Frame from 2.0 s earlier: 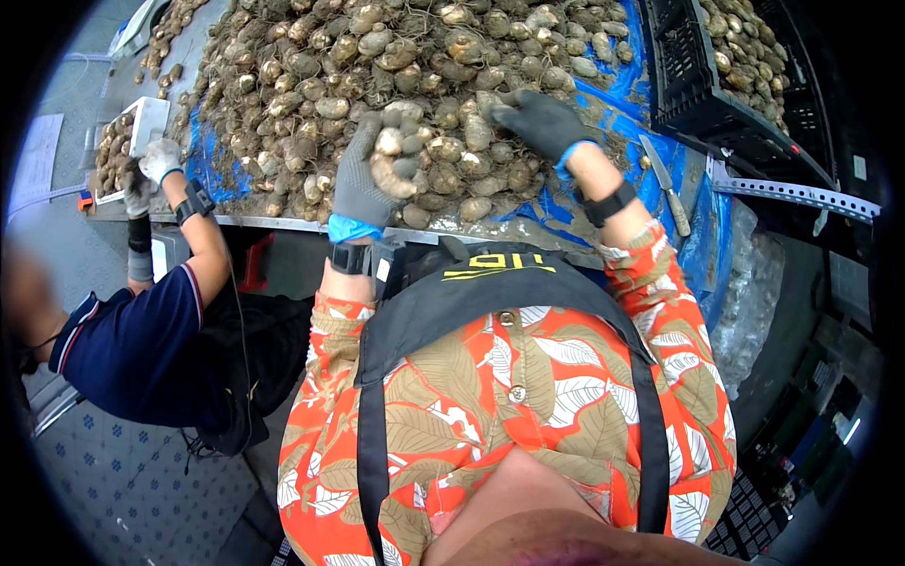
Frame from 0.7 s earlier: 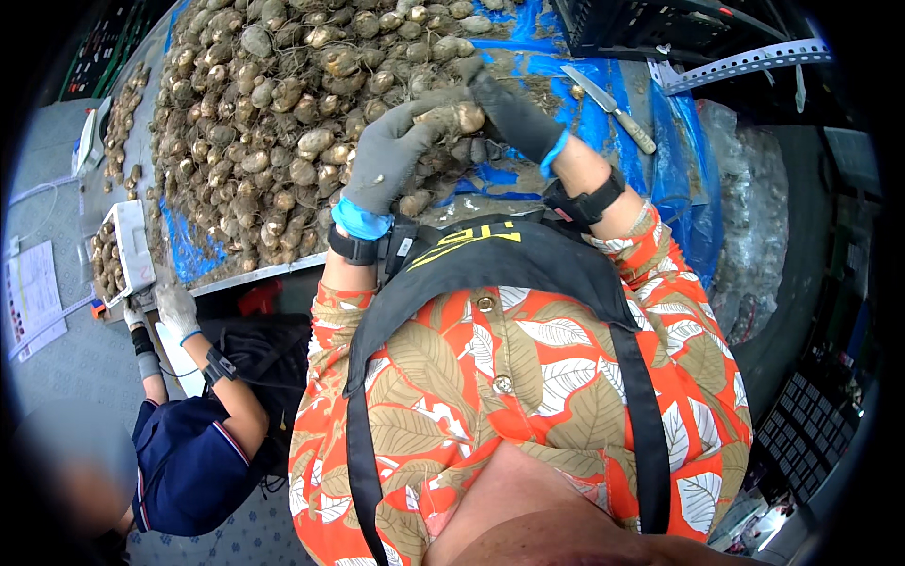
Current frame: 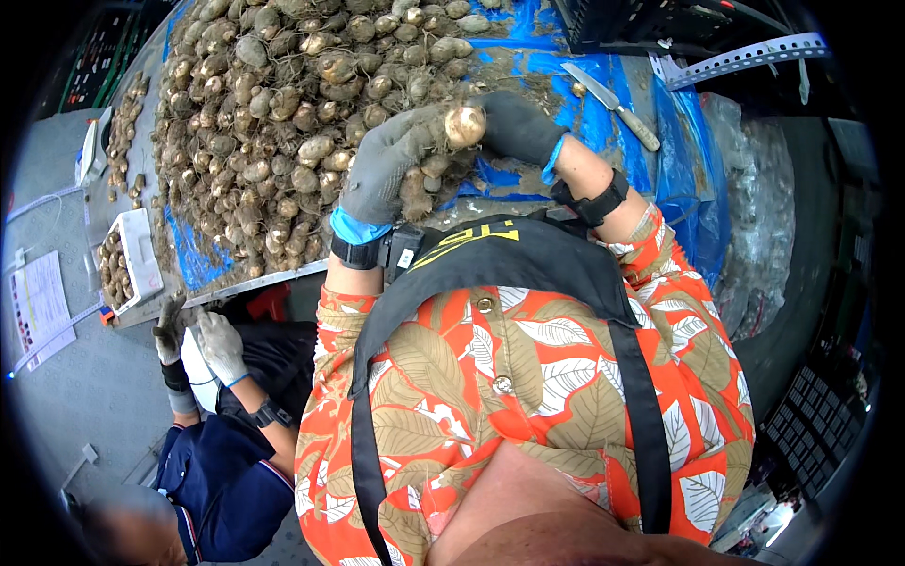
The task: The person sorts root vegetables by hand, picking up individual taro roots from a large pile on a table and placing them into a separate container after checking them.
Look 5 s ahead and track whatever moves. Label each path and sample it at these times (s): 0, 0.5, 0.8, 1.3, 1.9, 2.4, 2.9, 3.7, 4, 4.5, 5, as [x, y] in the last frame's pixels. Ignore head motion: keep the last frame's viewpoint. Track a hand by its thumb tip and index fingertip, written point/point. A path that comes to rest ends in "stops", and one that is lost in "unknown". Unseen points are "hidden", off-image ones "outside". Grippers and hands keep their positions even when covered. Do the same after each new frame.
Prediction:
handful of taro roots: [417, 184] [412, 186] [411, 169] [394, 157] [414, 143] [404, 158] [414, 158] [396, 170] [399, 169] [403, 169] [407, 169]
white-tipped taro root: [464, 126] [449, 133] [448, 108] [406, 79] [418, 79] [412, 81] [429, 77] [435, 161] [429, 141] [434, 141] [426, 121]
left hand: [429, 132]/[443, 116] [413, 134]/[429, 109] [413, 118]/[416, 97] [374, 99]/[374, 82] [395, 113]/[383, 81] [385, 97]/[382, 77] [412, 105]/[399, 81] [417, 114]/[422, 99] [409, 128]/[431, 113] [427, 154]/[432, 120] [422, 137]/[403, 94]
right hand: [472, 138]/[467, 121] [466, 126]/[454, 105] [468, 106]/[448, 82] [470, 108]/[467, 96] [437, 87]/[432, 70] [456, 119]/[454, 113] [441, 114]/[443, 96] [456, 171]/[462, 157] [443, 150]/[449, 140] [468, 136]/[466, 128] [439, 149]/[447, 148]

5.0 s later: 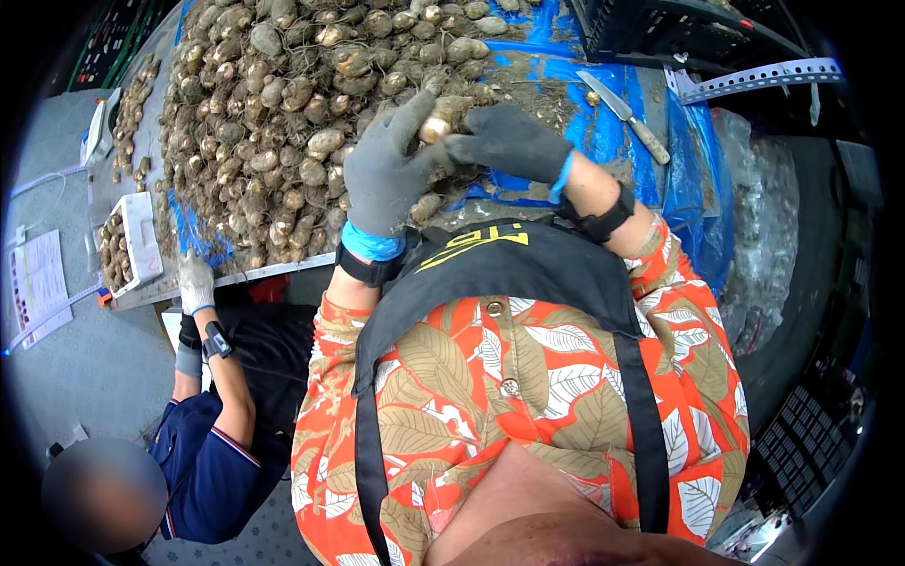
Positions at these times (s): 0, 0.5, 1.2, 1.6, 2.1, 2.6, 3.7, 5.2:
handful of taro roots: [419, 168] [423, 168] [414, 173] [415, 176] [433, 208] [424, 204] [176, 210] hidden
white-tipped taro root: [441, 120] [422, 111] [431, 106] [432, 103] [445, 149] [418, 161] [162, 189] hidden
left hand: [436, 136]/[420, 91] [423, 132]/[410, 100] [411, 122]/[421, 90] [403, 117]/[434, 107] [439, 163]/[461, 153] [422, 172]/[422, 144] [147, 201]/[160, 175] [323, 197]/[333, 174]
right hand: [453, 150]/[460, 149] [536, 49]/[514, 35] [498, 81]/[495, 87] [490, 71]/[478, 58] [439, 120]/[438, 114] [421, 140]/[413, 136] [584, 145]/[574, 147] [454, 106]/[460, 89]

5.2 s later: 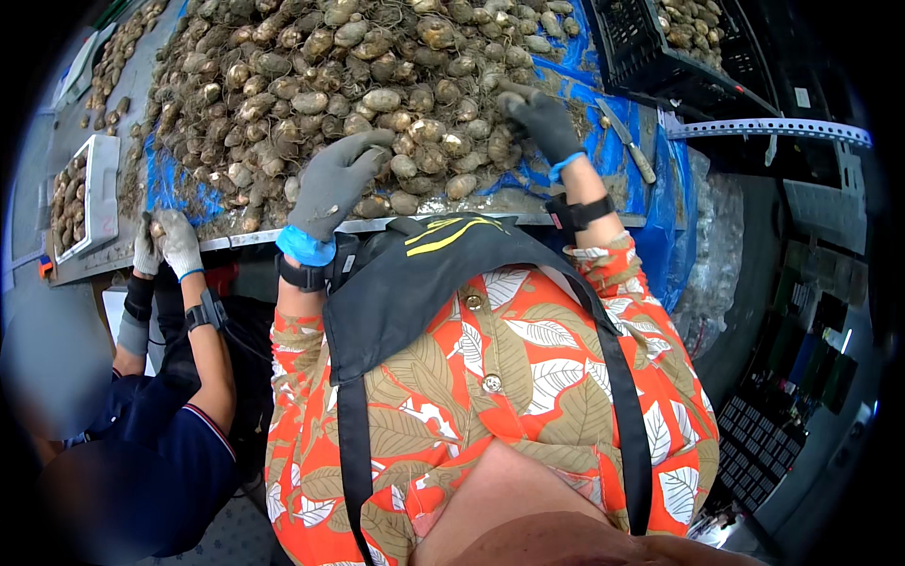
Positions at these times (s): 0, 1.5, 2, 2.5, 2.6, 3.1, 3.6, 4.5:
left hand: [378, 154]/[387, 135] [438, 104]/[440, 83] [443, 107]/[442, 70] [438, 114]/[428, 55] [440, 116]/[428, 54] [443, 128]/[443, 56] [432, 118]/[428, 49] [451, 117]/[432, 55]
right hand: [505, 101]/[504, 89] [453, 150]/[451, 155] [454, 112]/[450, 114] [482, 84]/[470, 90] [473, 86]/[463, 86] [486, 101]/[483, 117] [460, 136]/[470, 134] [461, 105]/[449, 94]

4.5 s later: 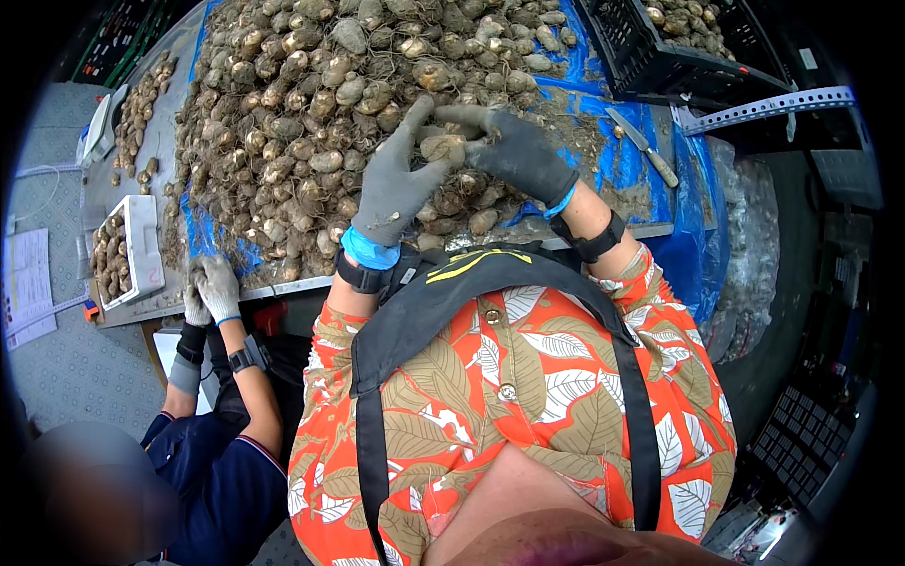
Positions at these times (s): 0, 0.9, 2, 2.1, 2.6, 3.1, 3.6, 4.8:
oval tan taro root: [443, 149] [453, 159] [453, 141] [452, 143] [465, 147] [442, 144] [453, 151] [444, 137]
left hand: [454, 162]/[427, 103] [456, 176]/[440, 102] [456, 158]/[427, 92] [457, 161]/[426, 92] [449, 163]/[433, 103] [444, 151]/[424, 100] [453, 166]/[442, 105] [455, 147]/[414, 89]
right hand: [460, 150]/[450, 138] [492, 117]/[492, 118] [457, 148]/[446, 114] [453, 153]/[443, 121] [470, 107]/[473, 104] [493, 95]/[468, 99] [462, 166]/[463, 157] [463, 128]/[459, 119]

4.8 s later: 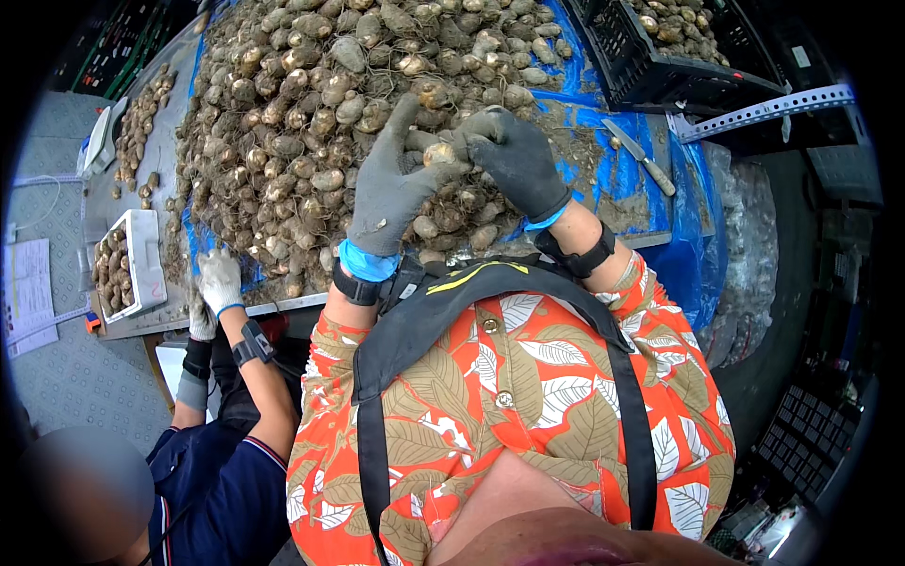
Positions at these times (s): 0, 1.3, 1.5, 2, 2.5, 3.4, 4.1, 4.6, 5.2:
oval tan taro root: [443, 156] [438, 162] [436, 158] [380, 158] [381, 199] [404, 209] [401, 219] [412, 221] hidden
round hairy taro root: [428, 92] [428, 92] [428, 92] [428, 92] [434, 89] [497, 124] hidden hidden hidden
left hand: [454, 166]/[412, 108] [440, 173]/[413, 114] [443, 172]/[427, 114] [360, 161]/[370, 129] [370, 169]/[393, 149] [411, 163]/[428, 158] [402, 184]/[413, 166] [429, 178]/[437, 168] [451, 181]/[455, 175]
right hand: [461, 147]/[457, 137] [469, 136]/[473, 142] [468, 175]/[476, 169] [539, 129]/[532, 126] [442, 125]/[452, 91] [505, 123]/[505, 127] [481, 168]/[485, 155] [529, 143]/[526, 137] [524, 199]/[530, 170]

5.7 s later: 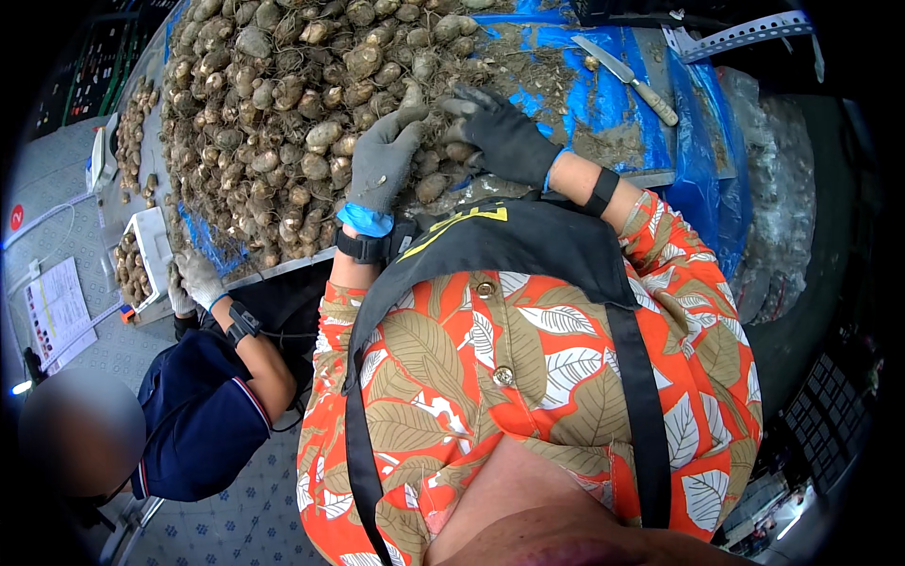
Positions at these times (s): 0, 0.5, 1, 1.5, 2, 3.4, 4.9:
elongated brown taro root: [413, 105] [461, 112] [453, 120] [447, 106] [432, 81] [441, 107] [479, 112]
left hand: [418, 127]/[420, 111] [465, 135]/[447, 72] [459, 134]/[446, 96] [436, 116]/[455, 105] [430, 88]/[451, 74] [427, 137]/[443, 110] [417, 128]/[431, 113]
right hand: [468, 145]/[450, 127] [474, 115]/[456, 92] [483, 104]/[459, 68] [459, 119]/[431, 78] [449, 139]/[424, 127] [463, 123]/[437, 86] [487, 122]/[473, 104]

